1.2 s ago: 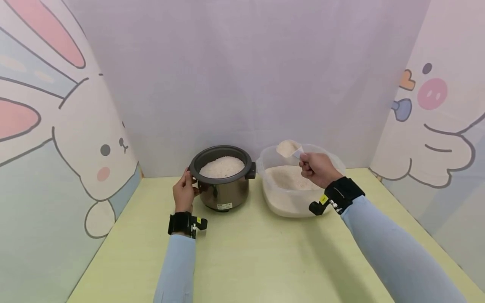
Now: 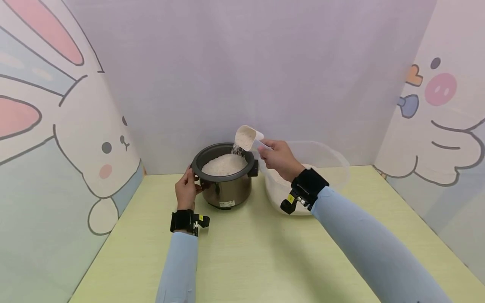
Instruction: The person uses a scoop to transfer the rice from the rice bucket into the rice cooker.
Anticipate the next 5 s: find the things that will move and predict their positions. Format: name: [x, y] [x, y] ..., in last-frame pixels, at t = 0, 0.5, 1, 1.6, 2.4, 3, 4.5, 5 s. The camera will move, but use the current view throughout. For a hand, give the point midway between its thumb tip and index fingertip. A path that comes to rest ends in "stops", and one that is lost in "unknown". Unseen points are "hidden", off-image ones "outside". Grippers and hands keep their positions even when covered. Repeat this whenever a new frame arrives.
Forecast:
white plastic rice scoop: [251, 140] [242, 139] [240, 134] [241, 128] [236, 148] [234, 149] [258, 150] [256, 171]
right hand: [260, 145] [251, 145] [250, 143] [251, 141] [249, 156] [249, 161] [266, 162] [254, 186]

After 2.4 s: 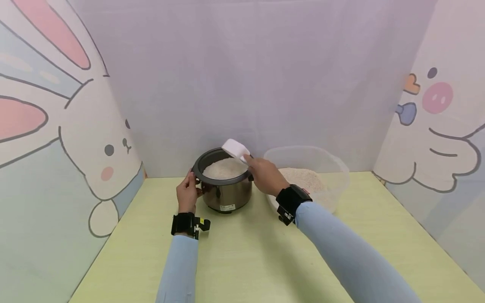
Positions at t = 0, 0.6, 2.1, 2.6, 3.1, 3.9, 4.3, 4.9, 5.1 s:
white plastic rice scoop: [237, 151] [235, 153] [259, 154] [256, 174] [254, 199] [257, 209] [259, 210] stops
right hand: [249, 160] [250, 165] [266, 166] [255, 189] [252, 214] [256, 220] [260, 217] [257, 220] [259, 222]

